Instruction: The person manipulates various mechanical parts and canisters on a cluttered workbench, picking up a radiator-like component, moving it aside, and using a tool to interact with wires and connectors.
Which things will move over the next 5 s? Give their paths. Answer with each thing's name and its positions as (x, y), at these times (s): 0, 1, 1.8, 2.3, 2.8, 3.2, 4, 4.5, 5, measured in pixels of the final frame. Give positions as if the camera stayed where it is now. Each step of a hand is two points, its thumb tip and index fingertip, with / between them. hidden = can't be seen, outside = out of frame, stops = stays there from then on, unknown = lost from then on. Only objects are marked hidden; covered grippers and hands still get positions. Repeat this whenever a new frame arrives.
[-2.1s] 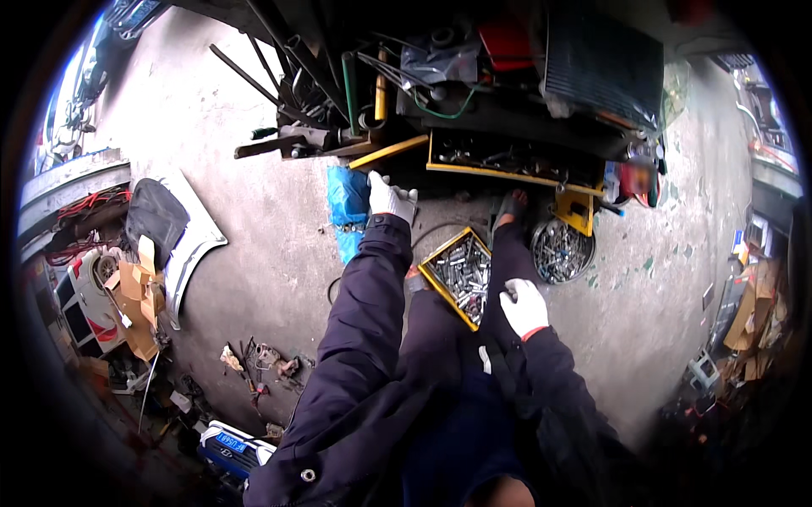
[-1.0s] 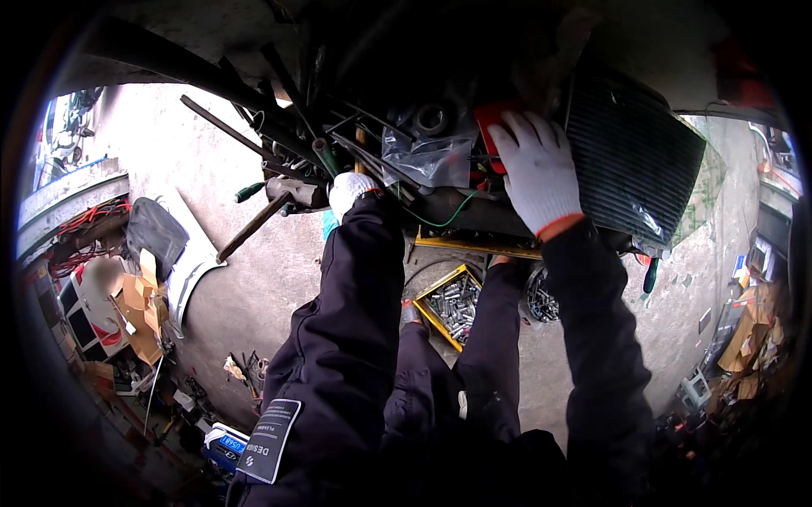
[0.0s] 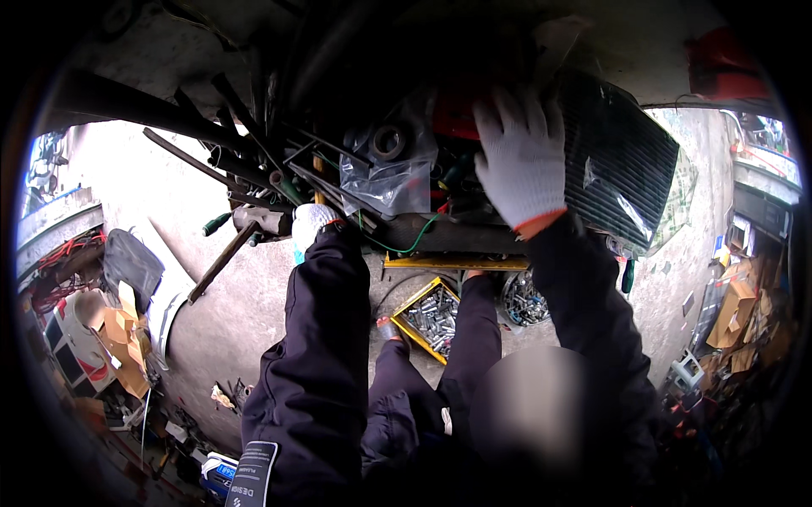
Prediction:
clear plastic bag: (387, 175) (369, 187) (636, 158) (621, 150) (629, 159) stops
black ring-shaped bearing: (388, 141) (375, 159) (650, 175) (631, 164) (637, 175) stops
left hand: (314, 211)/(311, 218) (318, 207)/(321, 213) (321, 202)/(326, 209) (326, 197)/(326, 204) (317, 184)/(323, 191) (317, 181)/(329, 195) (325, 176)/(338, 186) (330, 179)/(340, 184) (321, 176)/(334, 180)
right hand: (483, 144)/(482, 109) (384, 155)/(401, 129) (659, 172)/(690, 156) (644, 159)/(682, 148) (642, 203)/(678, 183) (369, 312)/(361, 290) (443, 207)/(448, 182) (433, 199)/(434, 175) (427, 123)/(421, 96)

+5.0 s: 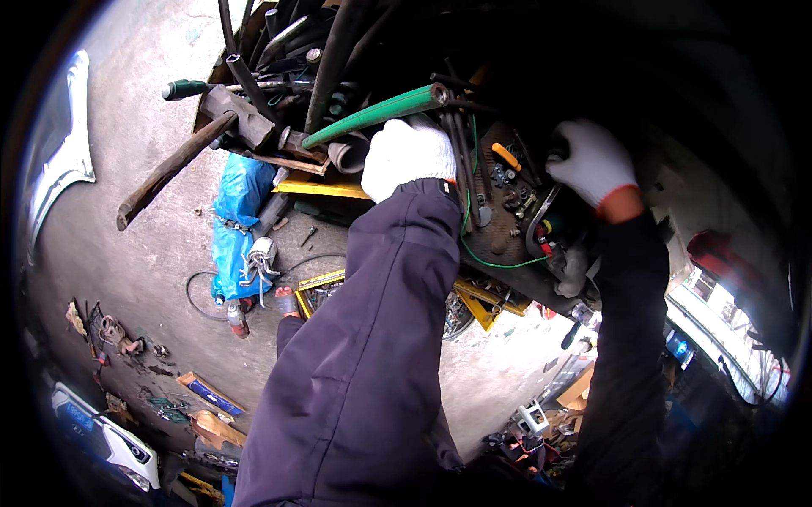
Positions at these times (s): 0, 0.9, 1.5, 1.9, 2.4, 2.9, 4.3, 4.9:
red plastic case: (596, 182) (596, 182) (596, 182) (596, 182) (596, 182) (567, 168) (645, 271) (630, 289)
left hand: (413, 122)/(411, 135) (420, 124)/(409, 132) (421, 123)/(411, 137) (425, 119)/(414, 137) (404, 118)/(390, 135) (351, 108)/(337, 132) stops
right hand: (554, 161)/(560, 134) (560, 114)/(567, 97) (565, 128)/(573, 116) (615, 114)/(629, 113) (544, 153)/(559, 135) (569, 165)/(587, 144) (655, 281)/(659, 254) (637, 297)/(649, 285)

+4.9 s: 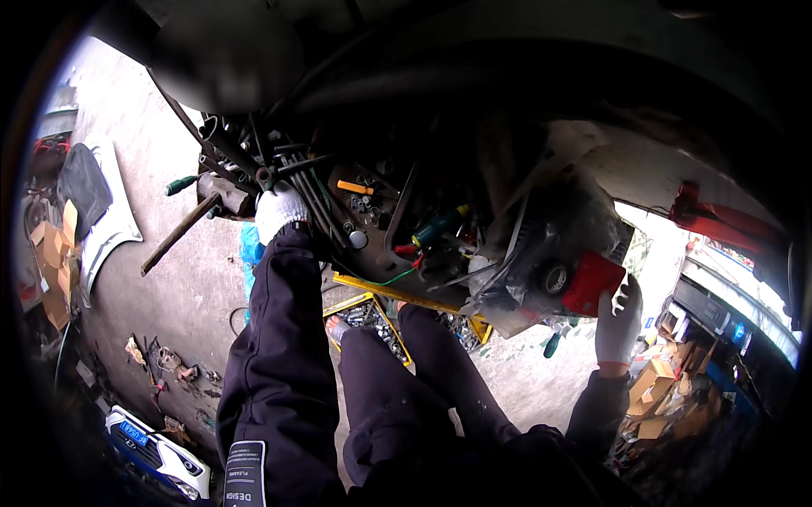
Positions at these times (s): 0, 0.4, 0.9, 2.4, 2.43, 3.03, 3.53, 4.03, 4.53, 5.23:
red plastic case: (594, 284) (567, 286) stops
teal cordless power tool: (438, 228) (438, 228) (438, 228) (438, 228) (438, 228) (438, 228) (438, 228) (438, 228) (422, 239) hidden
crumpled translucent plastic bag: (533, 158) (533, 158) (539, 156) (544, 157) (544, 157) (554, 152) (561, 151) (559, 152) (553, 159) (553, 159)
right hand: (609, 292)/(628, 275) (539, 229)/(531, 199) (507, 183)/(514, 168) (511, 183)/(504, 170) (513, 184)/(506, 171) (494, 164)/(497, 155) (514, 209)/(498, 200) (506, 212)/(489, 192) (438, 227)/(433, 224) (499, 140)/(500, 128)

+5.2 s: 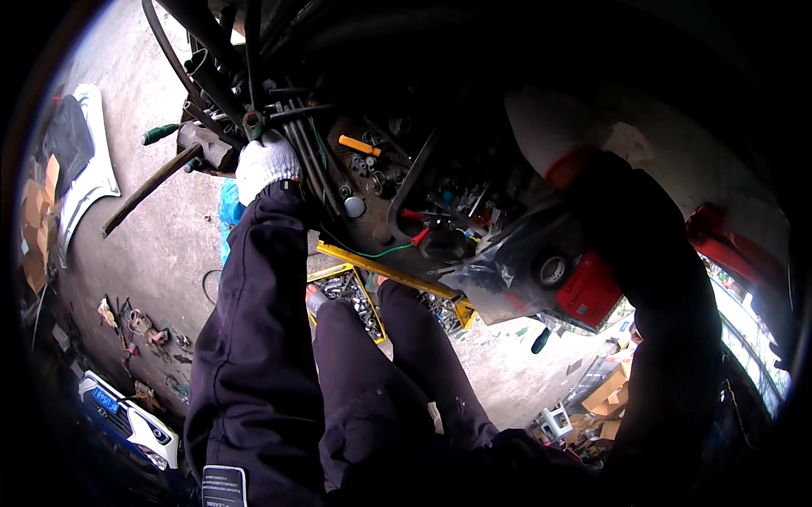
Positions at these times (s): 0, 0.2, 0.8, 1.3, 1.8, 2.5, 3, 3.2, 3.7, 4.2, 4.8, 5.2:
red plastic case: (589, 292) (589, 292) (589, 292) (589, 292) (589, 292) (589, 292) (589, 292) (589, 292) (589, 292) (589, 292) (439, 226) (443, 286)
clear plastic bag: (514, 273) (514, 273) (514, 273) (514, 273) (514, 273) (514, 273) (542, 234) (552, 225) (536, 178) (371, 172) (353, 205) (353, 205)
black ring-shaped bearing: (551, 269) (551, 269) (551, 269) (543, 271) (536, 272) (442, 209) (370, 166) (370, 166) (370, 166) hidden hidden hidden
crumpled translucent plastic bag: (603, 146) (603, 146) (580, 139) (559, 153) stops
right hand: (514, 120)/(516, 107) (449, 197)/(452, 184) (484, 139)/(472, 102) (484, 287)/(465, 259) (517, 293)/(532, 243) (385, 192)/(381, 166) (475, 276)/(477, 239) (479, 269)/(481, 236) (417, 287)/(427, 283) (354, 237)/(363, 181) (413, 243)/(444, 184) (421, 294)/(464, 230)

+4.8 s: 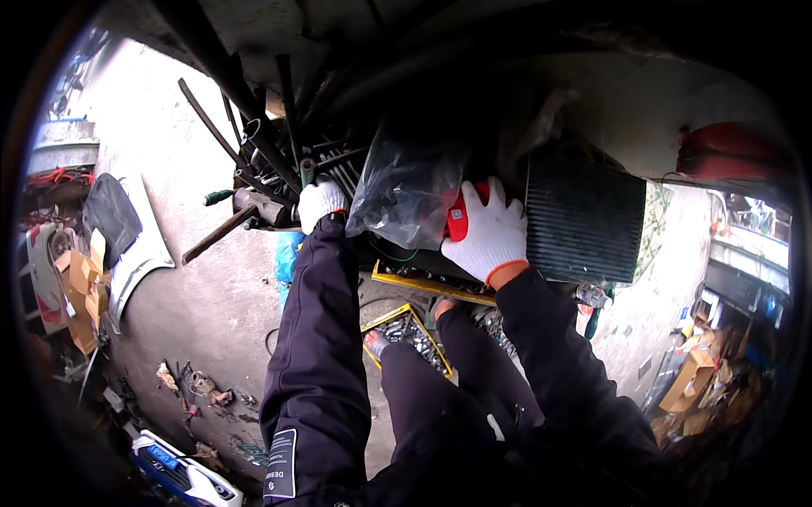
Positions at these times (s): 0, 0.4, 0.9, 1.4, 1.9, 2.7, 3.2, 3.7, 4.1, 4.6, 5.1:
red plastic case: (469, 212) (475, 238) (384, 155) (373, 149) (433, 200) (376, 169) (364, 184) (396, 173) stops
pleated air filter in plastic wrap: (584, 219) (584, 219) (584, 219) (584, 219) (584, 219) (584, 219) (584, 219) (584, 219) (581, 223) (579, 221) (673, 269)
left hand: (317, 176)/(321, 194) (334, 190)/(329, 196) (327, 201)/(326, 206) (321, 199)/(317, 204) (321, 199)/(317, 209) (333, 203)/(323, 212) (322, 200)/(318, 208) (320, 204)/(316, 209) (319, 202)/(314, 206) (310, 195)/(305, 203) (309, 201)/(302, 202)
right hand: (456, 239)/(472, 187) (464, 266)/(488, 209) (379, 177)/(390, 128) (358, 167)/(374, 120) (409, 231)/(436, 191) (359, 195)/(385, 150) (354, 170)/(344, 144) (377, 207)/(394, 153) (595, 254)/(630, 240) (610, 248)/(615, 242) (667, 314)/(656, 299)

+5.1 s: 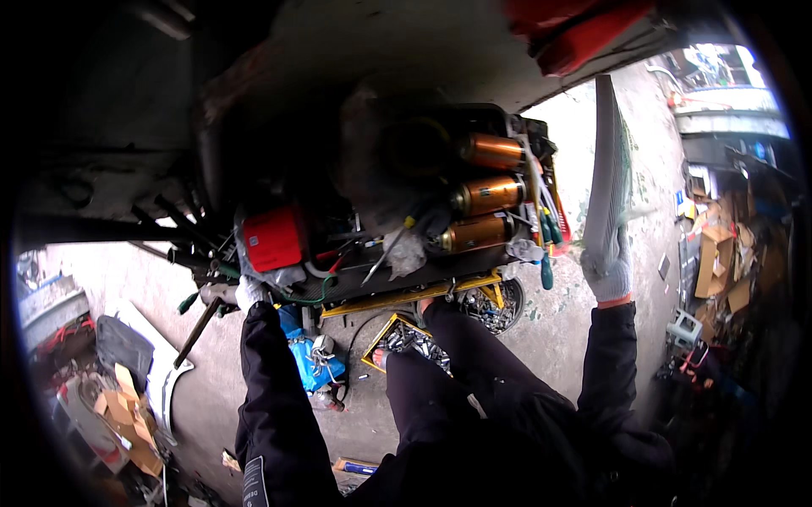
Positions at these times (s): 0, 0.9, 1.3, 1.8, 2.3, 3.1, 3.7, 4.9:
pleated air filter in plastic wrap: (609, 177) (593, 202) (518, 170) (535, 164) stops
yellow and black screwdriver: (400, 234) (400, 234) (400, 234) (400, 234) (408, 231) (441, 326) (560, 270) hidden
left hand: (252, 275)/(249, 278) (237, 281)/(234, 281) (229, 283)/(228, 287) (245, 280)/(245, 284) (251, 278)/(249, 284) (247, 282)/(243, 282) (234, 286)/(232, 291) (247, 274)/(246, 279)
right hand: (623, 228)/(603, 219) (561, 220)/(559, 207) (548, 170)/(555, 163) (519, 255)/(523, 230) (415, 211)/(416, 207) (481, 335)/(466, 309) (564, 280)/(563, 272) (509, 255)/(527, 239)

